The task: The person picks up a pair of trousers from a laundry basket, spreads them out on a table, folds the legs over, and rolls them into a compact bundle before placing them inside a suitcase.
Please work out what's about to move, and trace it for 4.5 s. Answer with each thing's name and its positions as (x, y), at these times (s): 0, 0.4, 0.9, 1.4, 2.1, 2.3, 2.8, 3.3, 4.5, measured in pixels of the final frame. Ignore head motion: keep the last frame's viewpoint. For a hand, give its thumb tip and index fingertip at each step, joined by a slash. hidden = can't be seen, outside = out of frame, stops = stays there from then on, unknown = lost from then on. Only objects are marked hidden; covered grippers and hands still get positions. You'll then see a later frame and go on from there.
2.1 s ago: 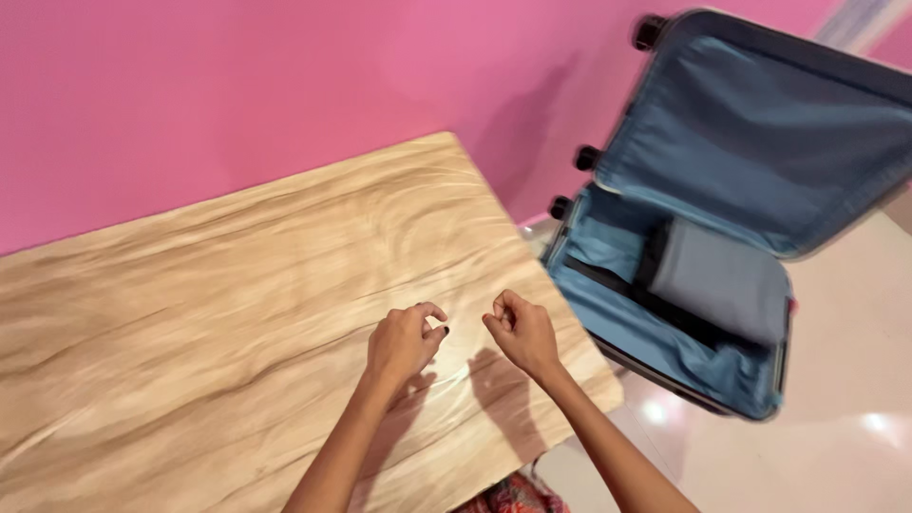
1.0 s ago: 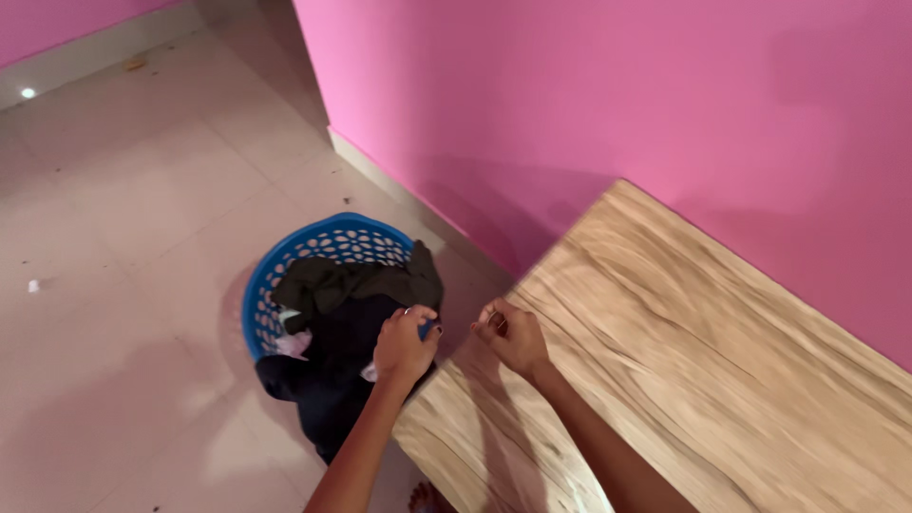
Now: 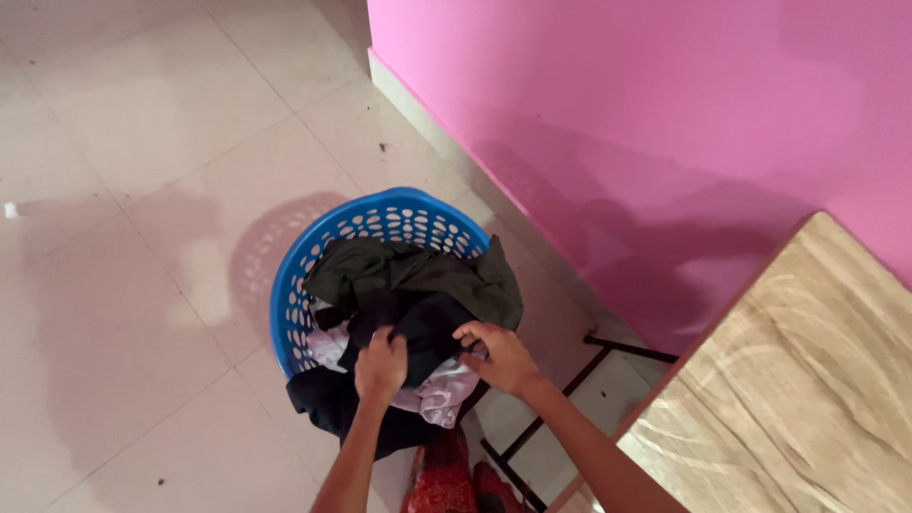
black trousers: (416, 331) (460, 334) outside hidden outside outside hidden hidden hidden
left hand: (397, 338)/(389, 329) (487, 334)/(516, 309) outside unknown
right hand: (461, 358)/(455, 333) (446, 371)/(481, 289) outside outside outside outside outside outside outside

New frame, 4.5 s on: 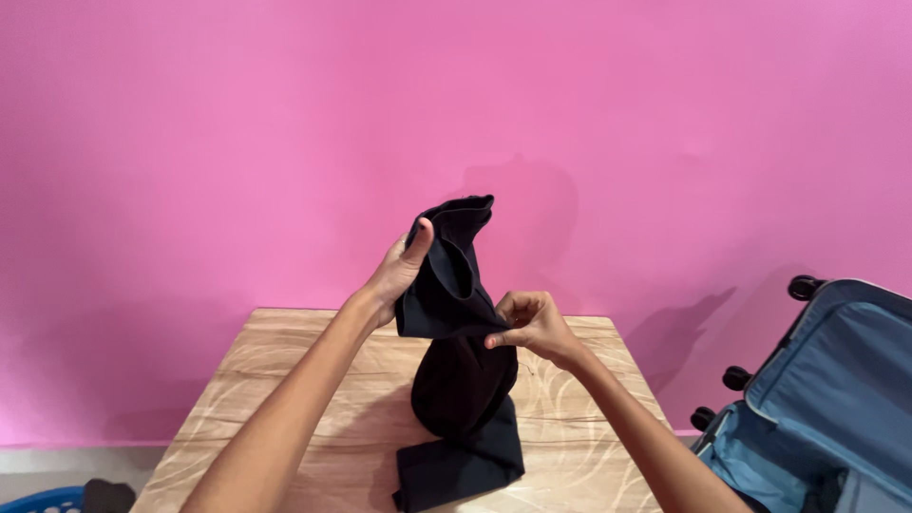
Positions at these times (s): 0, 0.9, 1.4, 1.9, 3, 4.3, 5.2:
black trousers: (459, 349) (437, 379) (479, 426) (502, 444) (455, 286) (422, 405) (419, 422)
left hand: (426, 225)/(427, 234) (318, 311)/(319, 304) (363, 344)/(352, 306) (489, 262)/(494, 244) (307, 146)/(298, 128) (198, 442)/(210, 444) (224, 483)/(225, 453)
right hand: (488, 338)/(499, 326) (595, 276)/(595, 266) (594, 238)/(601, 245) (533, 276)/(550, 268) (773, 247)/(763, 228) (659, 452)/(647, 437) (632, 498)/(629, 486)

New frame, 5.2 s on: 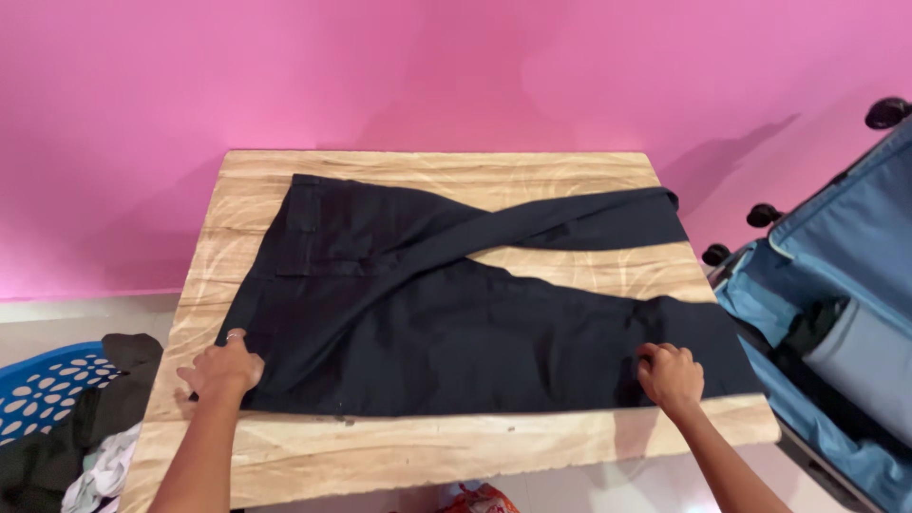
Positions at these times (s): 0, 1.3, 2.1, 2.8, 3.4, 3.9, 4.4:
black trousers: (435, 299) (427, 288) (415, 276) (390, 292) (395, 290) (391, 280) (392, 295)
left hand: (246, 360)/(240, 333) (327, 279)/(329, 264) (261, 274)/(252, 279) (328, 282)/(307, 256) (421, 252)/(409, 226) (415, 239)/(422, 229) (412, 245)/(411, 234)
right hand: (644, 362)/(640, 352) (359, 234)/(317, 221) (335, 262)/(331, 236) (485, 290)/(481, 269) (526, 256)/(521, 245) (547, 229)/(535, 208) (576, 289)/(570, 287)

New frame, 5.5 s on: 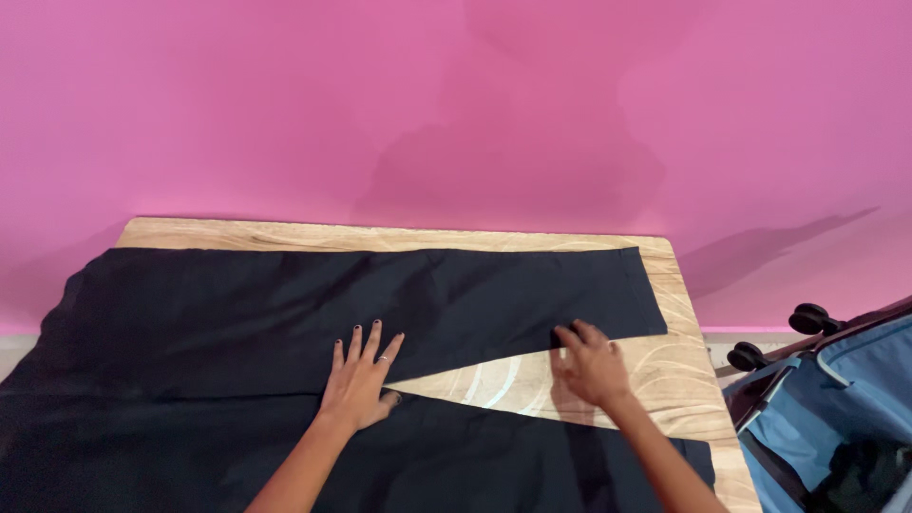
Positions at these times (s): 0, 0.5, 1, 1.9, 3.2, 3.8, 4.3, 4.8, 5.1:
black trousers: (342, 370) (341, 380) (325, 402) (316, 403) (405, 408) (385, 383) (382, 390) (358, 407) (358, 407)
left hand: (395, 400)/(398, 336) (385, 400)/(375, 347) (334, 472)/(325, 415) (284, 477)/(255, 435) (527, 412)/(515, 375) (483, 397)/(455, 360) (480, 387)/(459, 364) (471, 401)/(459, 372) (249, 415)/(210, 391)
right hand: (570, 368)/(558, 322) (537, 359)/(552, 331) (525, 466)/(552, 419) (589, 482)/(626, 450) (752, 453)/(758, 432) (594, 317)/(590, 299) (663, 329)/(667, 315) (528, 371)/(532, 345) (370, 454)/(368, 418)

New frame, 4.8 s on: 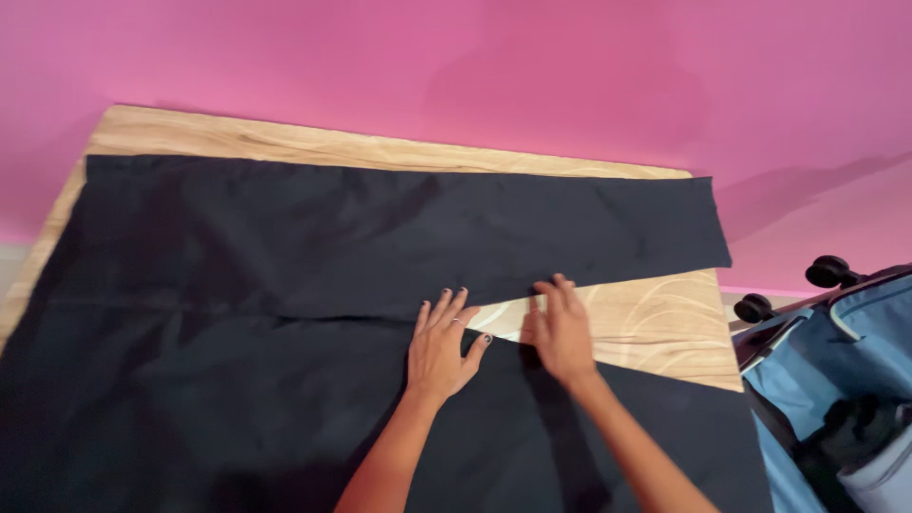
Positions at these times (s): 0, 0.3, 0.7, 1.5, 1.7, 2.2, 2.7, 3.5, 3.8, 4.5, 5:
black trousers: (363, 335) (363, 335) (372, 346) (374, 347) (364, 349) (357, 351) (329, 345) stops
left hand: (481, 334)/(470, 305) (252, 332)/(211, 305) (119, 332)/(78, 325) (93, 278)/(79, 274) (88, 285)/(62, 282) (79, 291)/(54, 293) (172, 358)/(124, 316) (171, 354)/(123, 311) (163, 356)/(121, 313) (438, 402)/(424, 358) (451, 411)/(425, 359)
right hand: (539, 309)/(544, 284) (377, 378)/(377, 343) (362, 389)/(366, 358) (291, 409)/(288, 377) (299, 421)/(296, 381) (301, 417)/(297, 375) (230, 402)/(244, 354) (163, 472)/(195, 403) (416, 448)/(432, 396) (468, 459)/(475, 408) (624, 413)/(653, 382)

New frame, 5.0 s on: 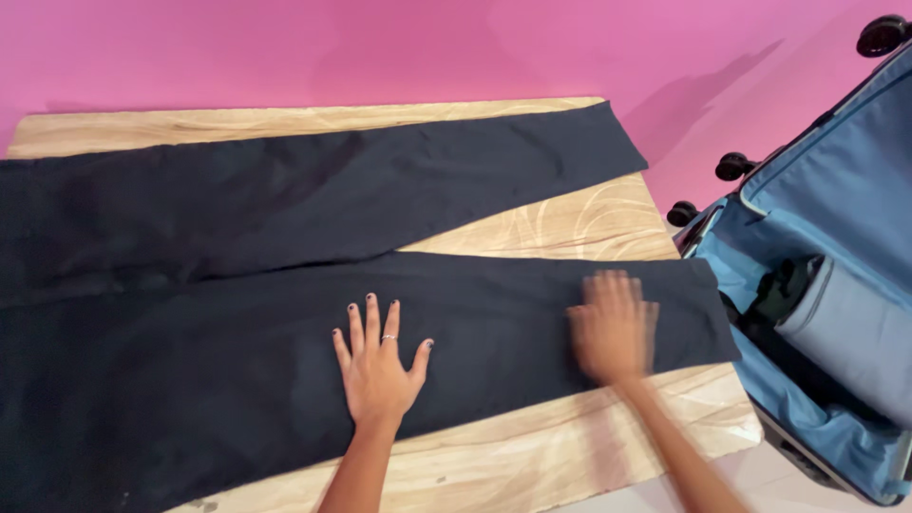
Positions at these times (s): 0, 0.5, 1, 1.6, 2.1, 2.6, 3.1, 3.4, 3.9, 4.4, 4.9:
black trousers: (299, 296) (299, 296) (299, 296) (299, 296) (296, 331) (283, 355) (275, 266) (290, 225) (292, 235) (278, 278) (235, 374)
left hand: (426, 342)/(392, 302) (420, 348)/(398, 312) (414, 352)/(393, 314) (358, 393)/(344, 336) (187, 395)/(123, 365) (70, 497)/outside outside outside (102, 314)/outside (68, 380)/outside outside
right hand: (578, 312)/(596, 280) (581, 320)/(595, 283) (562, 315)/(586, 283) (521, 365)/(546, 327) (621, 365)/(694, 370) (636, 320)/(628, 322) (672, 217)/(672, 213) (671, 147)/(689, 144) (499, 269)/(484, 222) (480, 294)/(479, 284) (463, 408)/(471, 391)

